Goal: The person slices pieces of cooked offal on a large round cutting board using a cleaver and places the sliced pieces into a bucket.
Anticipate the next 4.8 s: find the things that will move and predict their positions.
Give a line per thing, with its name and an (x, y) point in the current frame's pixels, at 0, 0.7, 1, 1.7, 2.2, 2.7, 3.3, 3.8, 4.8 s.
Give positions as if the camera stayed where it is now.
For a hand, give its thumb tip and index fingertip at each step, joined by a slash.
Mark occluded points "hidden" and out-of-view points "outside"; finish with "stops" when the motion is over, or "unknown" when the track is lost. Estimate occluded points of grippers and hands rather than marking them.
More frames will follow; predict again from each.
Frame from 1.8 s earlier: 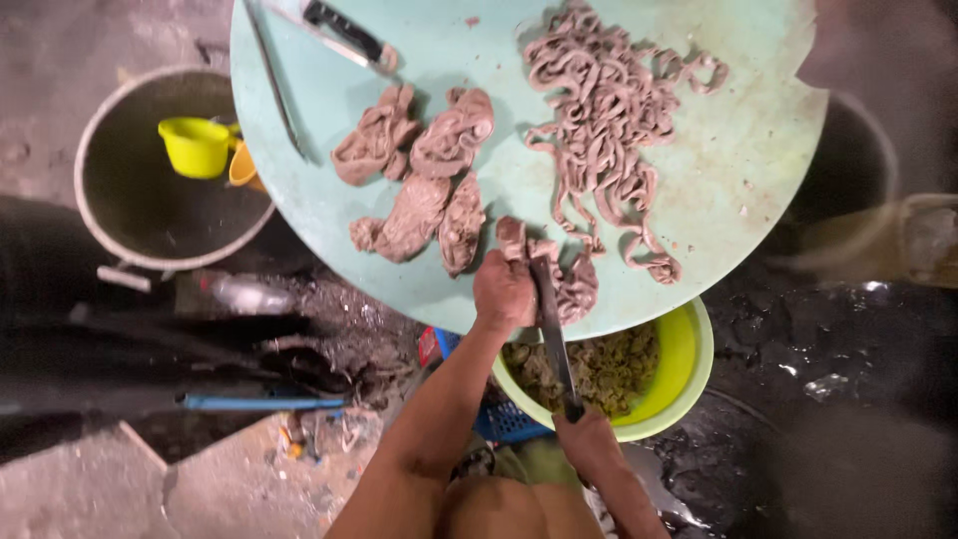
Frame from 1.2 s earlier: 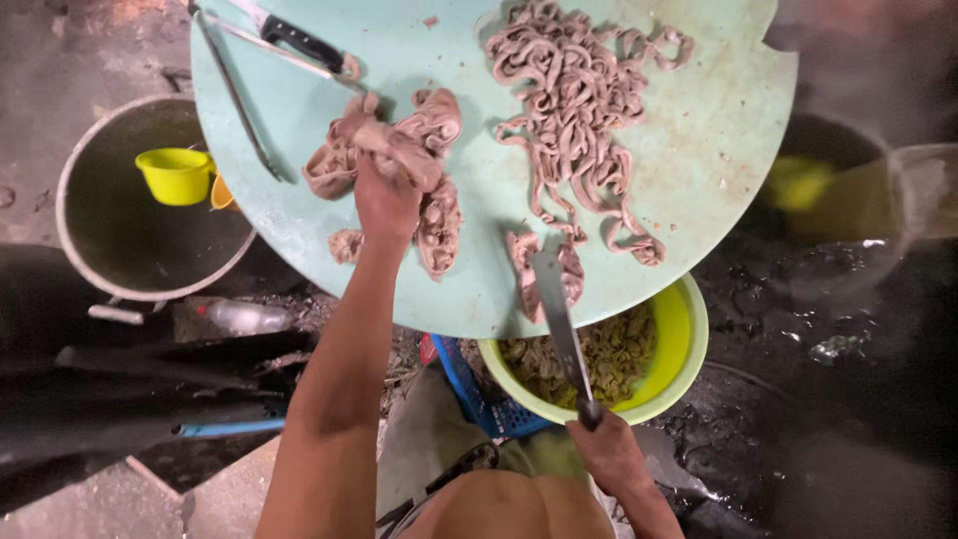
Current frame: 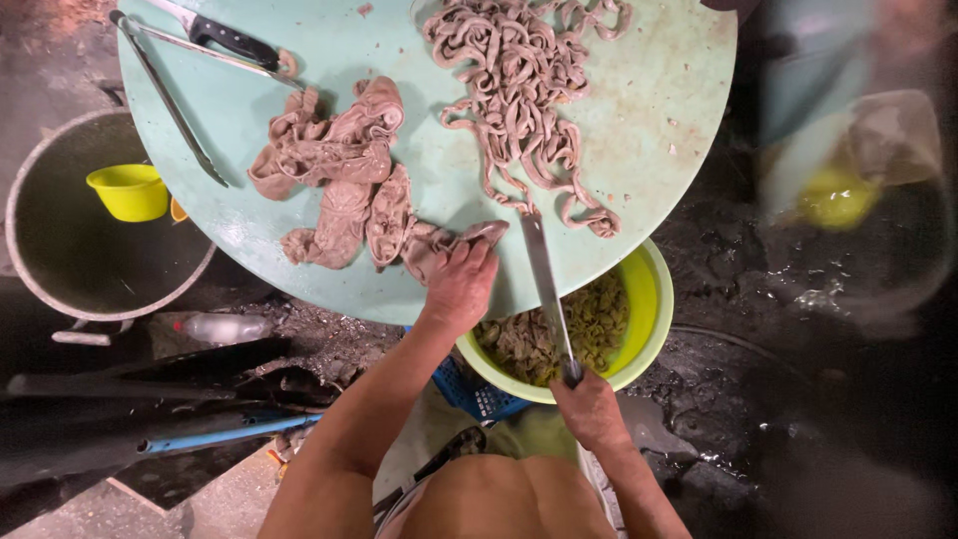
long cleaver with black handle: (548, 293) (515, 282) (513, 289) (508, 266) (513, 293) (504, 262) (483, 273) (496, 298) (488, 290)
folded piece of cooked offal: (449, 247) (448, 251) (452, 257) (448, 252) (449, 250) (441, 253) (436, 255) (430, 260) (432, 262)
left hand: (483, 274)/(490, 253) (484, 250)/(487, 229) (483, 258)/(486, 235) (469, 260)/(474, 232) (476, 258)/(478, 237) (471, 266)/(463, 247) (466, 271)/(467, 253) (463, 268)/(463, 253) (462, 271)/(456, 260)
right hand: (554, 382)/(568, 385) (527, 367)/(539, 366) (536, 364)/(547, 361) (524, 344)/(536, 340) (539, 352)/(549, 345) (521, 343)/(537, 343) (506, 328)/(520, 327) (521, 365)/(533, 366) (513, 366)/(523, 359)

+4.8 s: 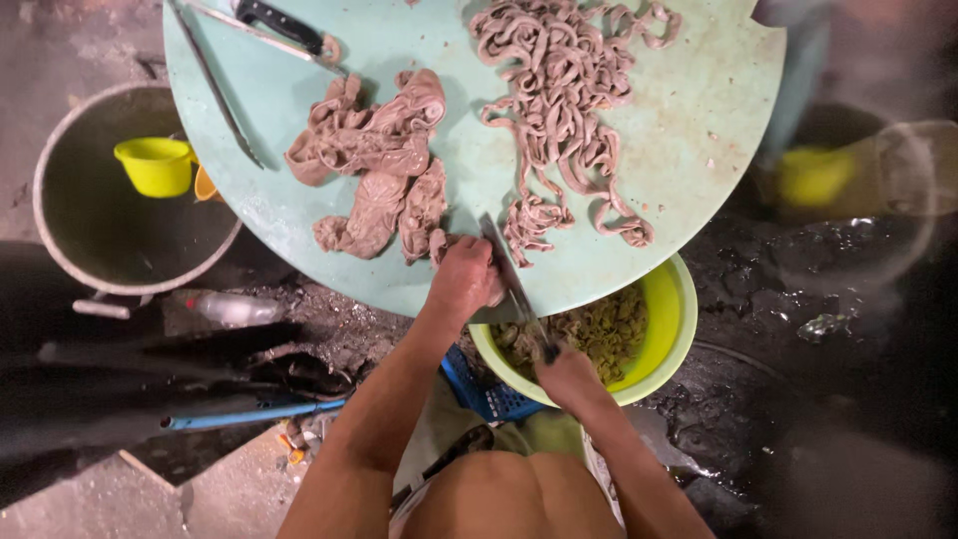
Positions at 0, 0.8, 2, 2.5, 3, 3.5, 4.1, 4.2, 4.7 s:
long cleaver with black handle: (515, 287) (541, 285) (521, 292) (531, 271) (518, 298) (540, 298) (518, 282) (527, 290) (535, 303)
left hand: (494, 268)/(488, 256) (486, 260)/(486, 237) (483, 251)/(483, 249) (481, 257)/(476, 258) (480, 267)/(479, 267) (488, 272)/(494, 267) (486, 281)/(486, 268) (482, 280)/(480, 264) (474, 252)/(461, 224)
right hand: (537, 365)/(546, 359) (556, 362)/(570, 362) (551, 362)/(563, 358) (538, 353)/(543, 350) (540, 373)/(556, 372) (546, 383)/(560, 383) (537, 356)/(548, 357) (543, 369)/(554, 373) (545, 386)/(561, 386)

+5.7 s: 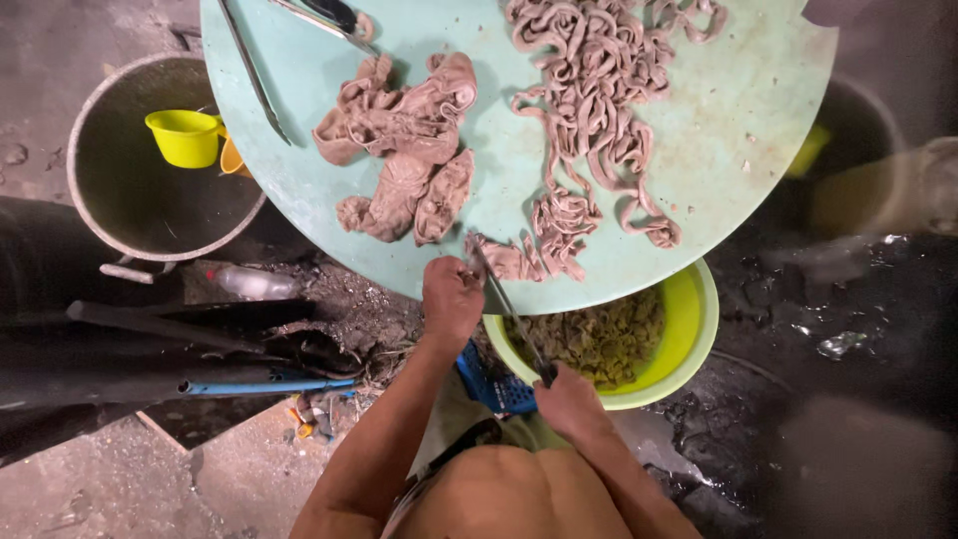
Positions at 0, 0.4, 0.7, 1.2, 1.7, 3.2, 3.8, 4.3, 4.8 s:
long cleaver with black handle: (510, 311) (492, 289) (537, 286) (566, 288) (577, 306) (585, 280) (546, 280) (536, 304) (548, 301)
folded piece of cooked offal: (491, 260) (490, 257) (499, 256) (506, 254) (518, 241) (506, 237) (491, 265) (485, 260) (499, 262)
left hand: (467, 271)/(464, 270) (463, 269)/(460, 265) (476, 255)/(480, 252) (478, 256)/(478, 249) (503, 240)/(510, 224) (510, 277)/(510, 251) (485, 281)/(503, 265) (473, 256)/(479, 248) (499, 274)/(492, 271)
right hand: (537, 375)/(547, 372) (521, 351)/(530, 347) (554, 382)/(558, 377) (572, 378)/(585, 388) (581, 399)/(581, 389) (596, 372)/(611, 374) (595, 345)/(602, 335) (575, 373)/(583, 364) (568, 384)/(583, 380)

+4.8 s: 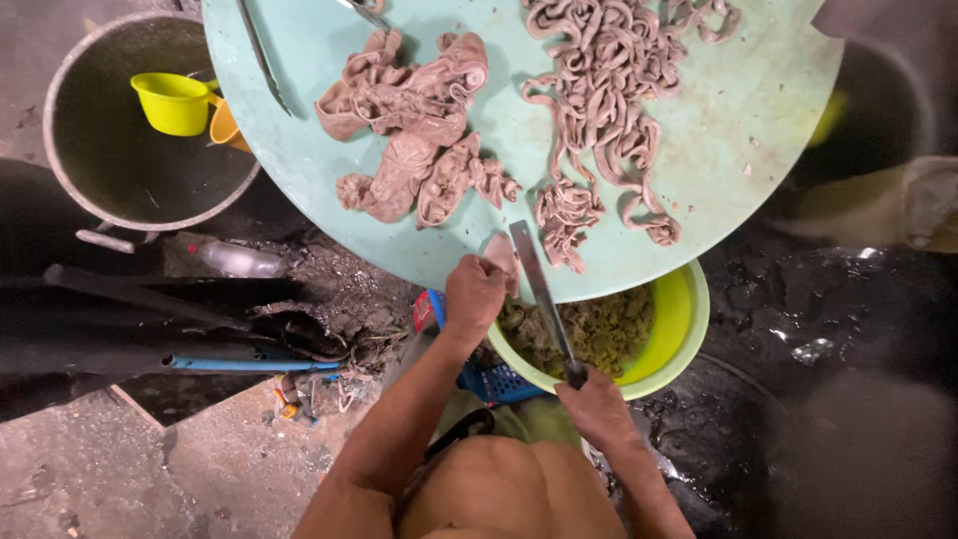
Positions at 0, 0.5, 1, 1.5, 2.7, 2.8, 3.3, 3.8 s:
long cleaver with black handle: (545, 302) (529, 310) (531, 291) (523, 303) (611, 351) (609, 349) (566, 319) (579, 311)
small ragged scrap of offal: (494, 181) (494, 181) (494, 181) (494, 181) (494, 181) (498, 194) (518, 237) (522, 231)
left hand: (498, 272)/(491, 269) (498, 286)/(499, 264) (497, 281)/(493, 271) (494, 280)/(491, 272) (512, 245)/(519, 214) (500, 220)/(507, 195) (491, 266)/(506, 258) (512, 242)/(523, 231)
right hand: (560, 385)/(575, 382) (559, 372)/(568, 365) (549, 369)/(557, 374) (551, 374)/(559, 372) (609, 438)/(627, 441) (606, 435)/(623, 439) (587, 403)/(596, 404) (588, 385)/(601, 385)

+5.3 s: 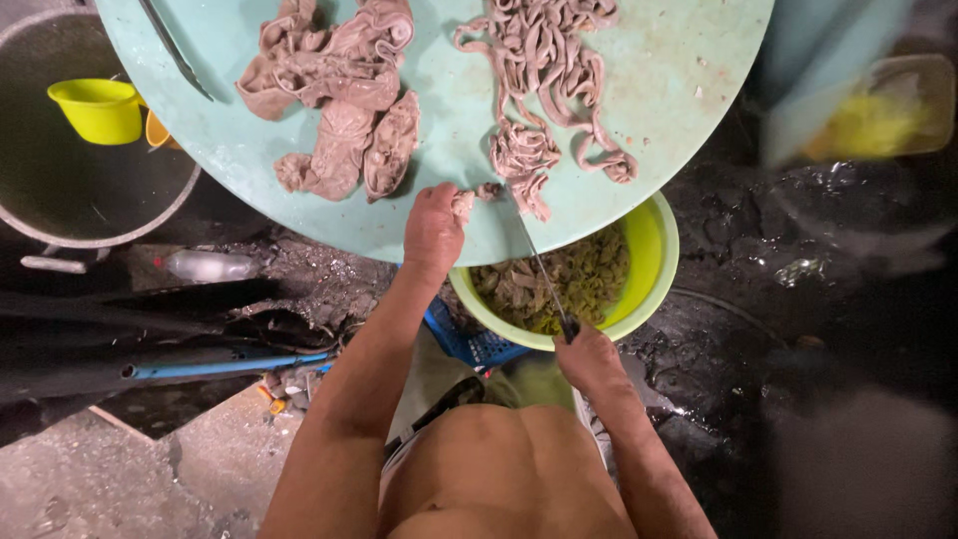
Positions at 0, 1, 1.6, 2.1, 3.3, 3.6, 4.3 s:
long cleaver with black handle: (543, 273) (561, 244) (554, 248) (560, 241) (553, 231) (556, 235) (565, 237)
left hand: (459, 215)/(456, 190) (522, 277)/(536, 254) (489, 286)/(496, 268) (462, 311)/(459, 293) (456, 332)/(458, 323) (498, 328)/(498, 323) (521, 243)/(517, 225)
right hand: (559, 334)/(578, 327) (594, 322)/(612, 306) (588, 325)/(605, 309) (589, 321)/(605, 309) (609, 308)/(620, 297) (609, 312)/(623, 307) (621, 318)/(629, 297)

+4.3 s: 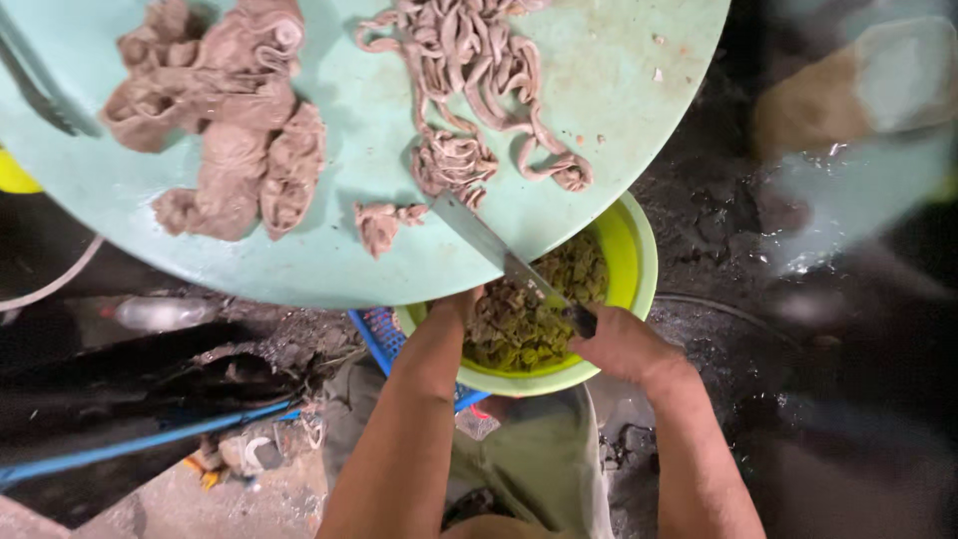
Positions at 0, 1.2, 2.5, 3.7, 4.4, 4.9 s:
long cleaver with black handle: (509, 264) (474, 273) (438, 299) (487, 293) (473, 299) (426, 286)
small ragged scrap of offal: (383, 225) (383, 225) (387, 258) (342, 237) (343, 230) (373, 240)
left hand: (478, 264)/(473, 245) (306, 241)/(286, 209) (386, 277)/(372, 258) (413, 243)/(411, 229) (371, 259)/(365, 236) (368, 258)/(374, 250)
right hand: (574, 351)/(585, 324) (506, 360)/(522, 349) (464, 375)/(484, 372) (507, 384)/(515, 367) (492, 386)/(512, 382) (453, 373)/(474, 359)

